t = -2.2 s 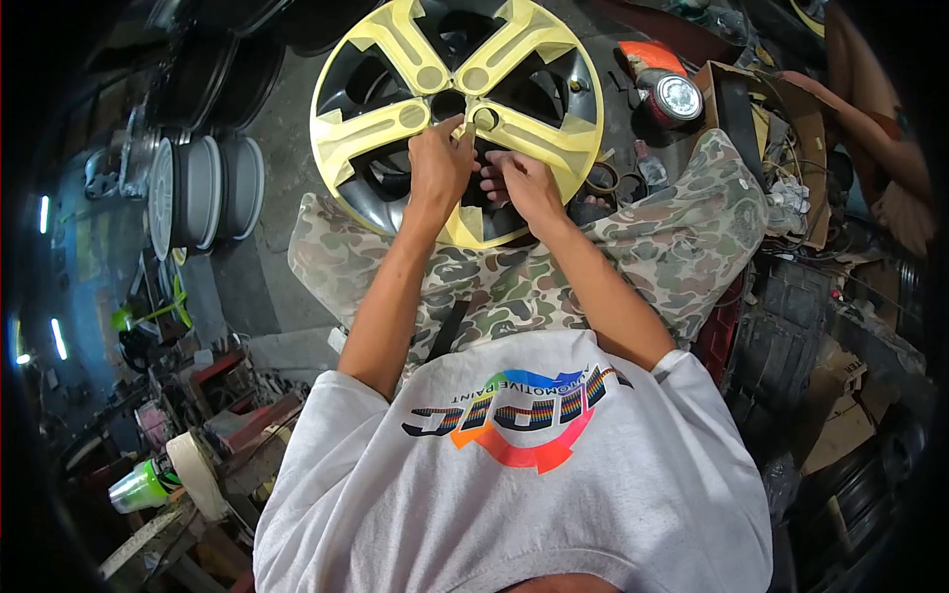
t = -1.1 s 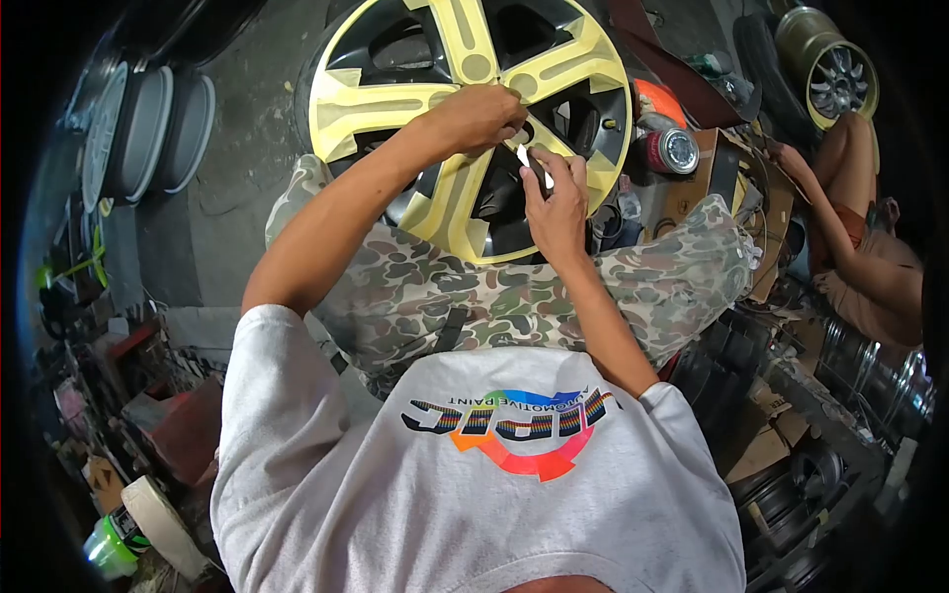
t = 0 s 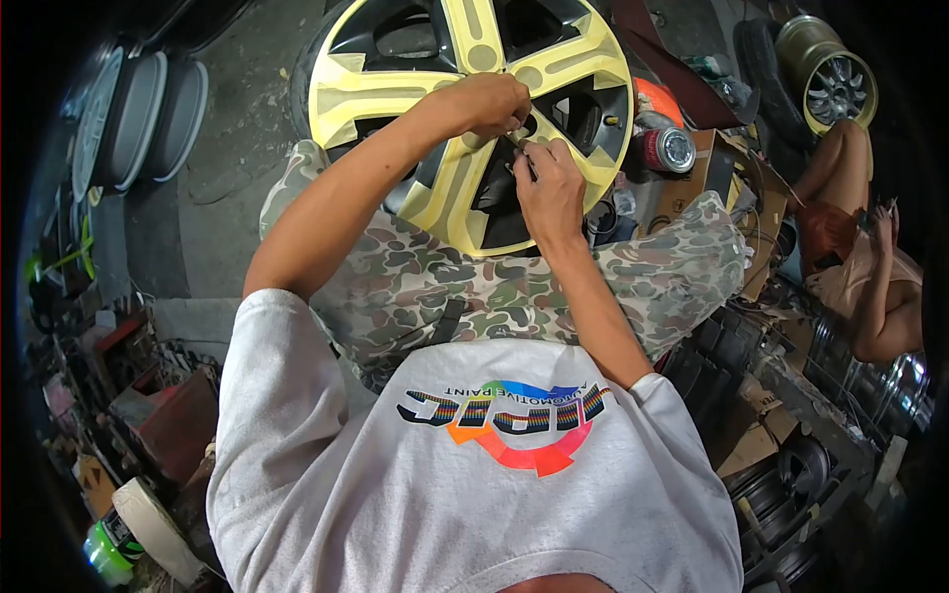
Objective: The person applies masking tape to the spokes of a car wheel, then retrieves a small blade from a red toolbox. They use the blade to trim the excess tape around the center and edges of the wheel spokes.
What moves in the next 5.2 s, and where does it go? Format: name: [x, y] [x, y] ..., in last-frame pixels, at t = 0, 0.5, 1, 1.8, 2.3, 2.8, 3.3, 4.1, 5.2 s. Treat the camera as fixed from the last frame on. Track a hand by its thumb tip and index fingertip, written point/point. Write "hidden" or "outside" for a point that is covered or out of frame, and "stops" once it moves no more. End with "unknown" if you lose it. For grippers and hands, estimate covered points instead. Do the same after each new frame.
small metal blade: [519, 150] [523, 154] [520, 151] [520, 148] [522, 145] [522, 147] [522, 146] [523, 129] [512, 112]
left hand: [510, 127]/[514, 121] [518, 124]/[513, 120] [518, 123]/[512, 117] [514, 126]/[513, 118] [521, 122]/[513, 116] [521, 122]/[513, 118] [522, 120]/[512, 116] [370, 8]/[393, 23] [470, 154]/[483, 119]
right hand: [522, 158]/[527, 149] [520, 160]/[525, 150] [521, 158]/[525, 153] [523, 157]/[527, 154] [525, 158]/[530, 151] [528, 162]/[533, 156] [531, 159]/[533, 152] [533, 135]/[525, 123] [512, 115]/[507, 104]

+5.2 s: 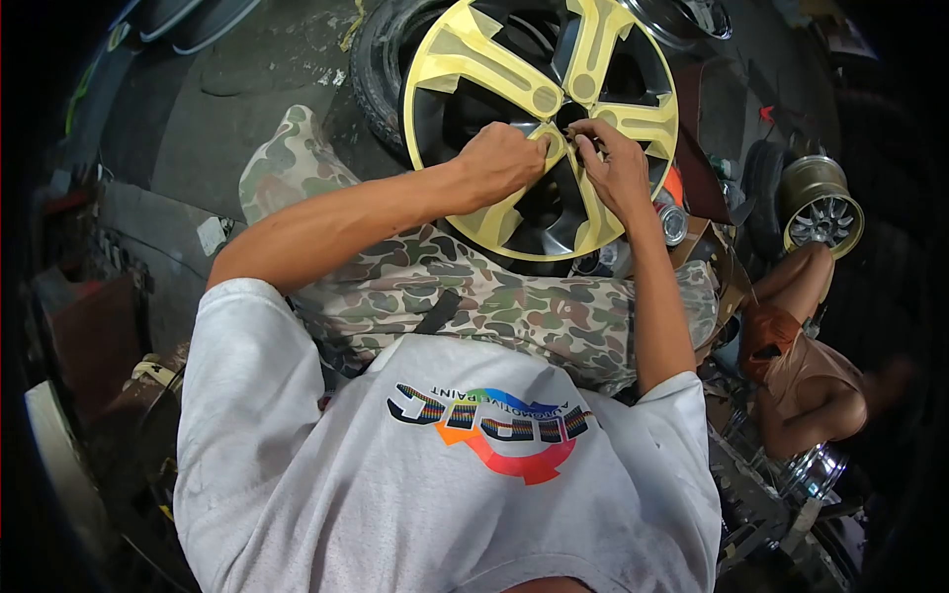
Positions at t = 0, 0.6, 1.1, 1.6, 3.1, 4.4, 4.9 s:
black wheel with yellow masking tape: [571, 117] [571, 117] [571, 117] [571, 117] [571, 117] [562, 115] [544, 119]
small metal blade: [580, 139] [577, 145] [568, 140] [569, 141] [577, 161] [636, 202] [608, 246]
left hand: [522, 159]/[547, 132] [526, 156]/[556, 147] [515, 144]/[553, 136] [523, 145]/[553, 131] [527, 147]/[548, 139] outside outside
right hand: [579, 142]/[578, 130] [578, 147]/[575, 136] [572, 143]/[568, 131] [568, 143]/[568, 133] [568, 163]/[569, 156] [637, 213]/[641, 204] [622, 239]/[606, 246]

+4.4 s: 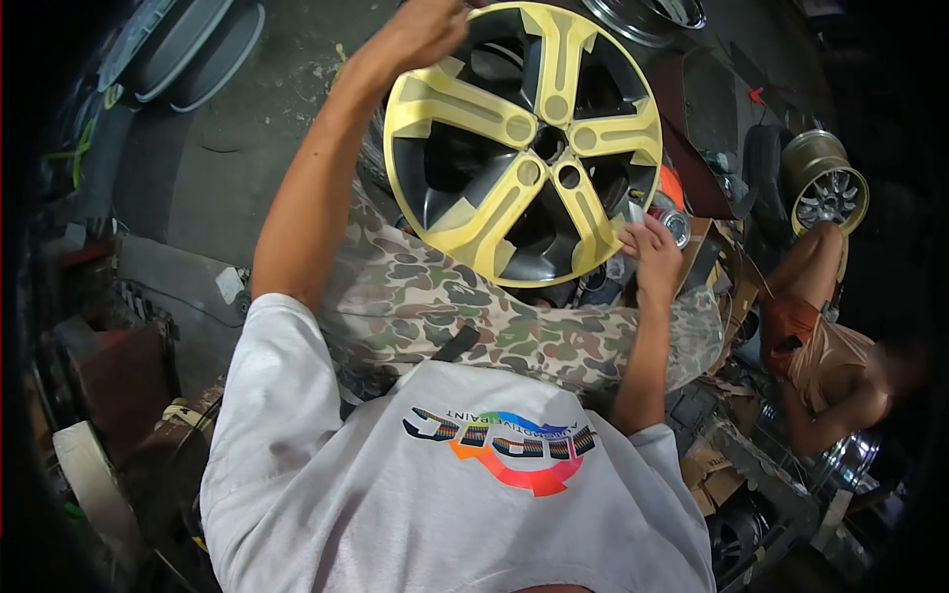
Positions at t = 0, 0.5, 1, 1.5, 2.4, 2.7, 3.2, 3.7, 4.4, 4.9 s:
small metal blade: [636, 215] [615, 262] [585, 277] [617, 231] [671, 149] [639, 199] [605, 186] [596, 191] [592, 193] [581, 213]
left hand: [460, 13]/[475, 1] outside [532, 72]/[491, 75] [522, 102]/[463, 122] [516, 158]/[485, 179] [544, 195]/[517, 187] [563, 218]/[569, 194] [559, 216]/[565, 194] stops
right hand: [638, 227]/[641, 216] [628, 253]/[613, 261] [601, 262]/[580, 261] [623, 253]/[608, 250] [678, 149]/[672, 142] [641, 197]/[642, 187] [606, 198]/[609, 179] [594, 199]/[598, 183] [590, 194]/[597, 186] [583, 198]/[583, 195]

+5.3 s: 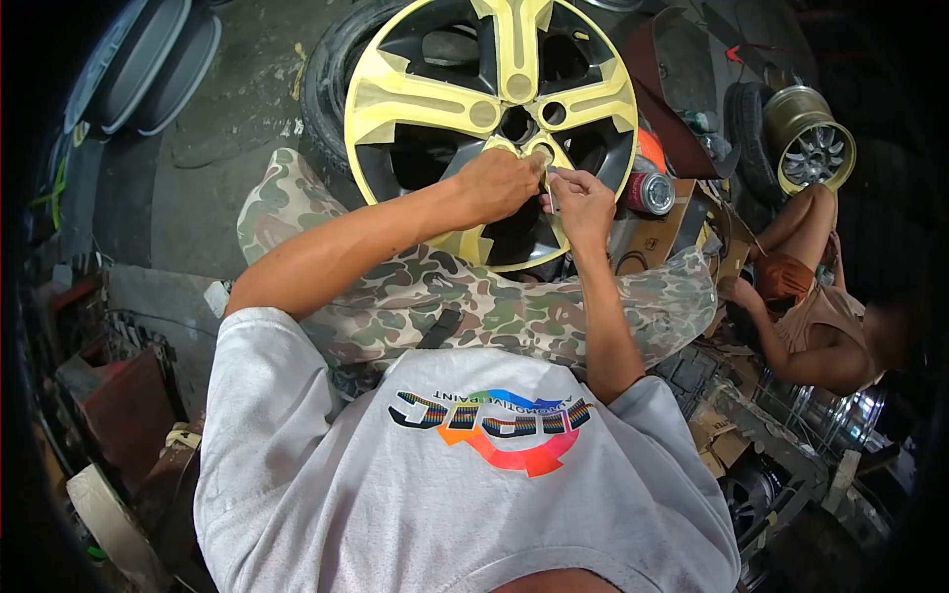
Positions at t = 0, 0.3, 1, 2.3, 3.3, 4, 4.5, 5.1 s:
small metal blade: [550, 190] [550, 187] [555, 187] [565, 216] [571, 219] [565, 220] [559, 220] [553, 221]
left hand: [529, 193]/[526, 171] [528, 193]/[528, 169] [517, 172]/[517, 149] [529, 144]/[523, 132] [540, 144]/[546, 138] [540, 144]/[548, 137] [535, 152]/[528, 144] [536, 156]/[527, 149]
right hand: [551, 176]/[555, 174] [555, 178]/[558, 175] [553, 183]/[563, 175] [557, 215]/[562, 202] [567, 221]/[568, 211] [562, 220]/[563, 211] [555, 222]/[556, 213] [548, 223]/[548, 216]

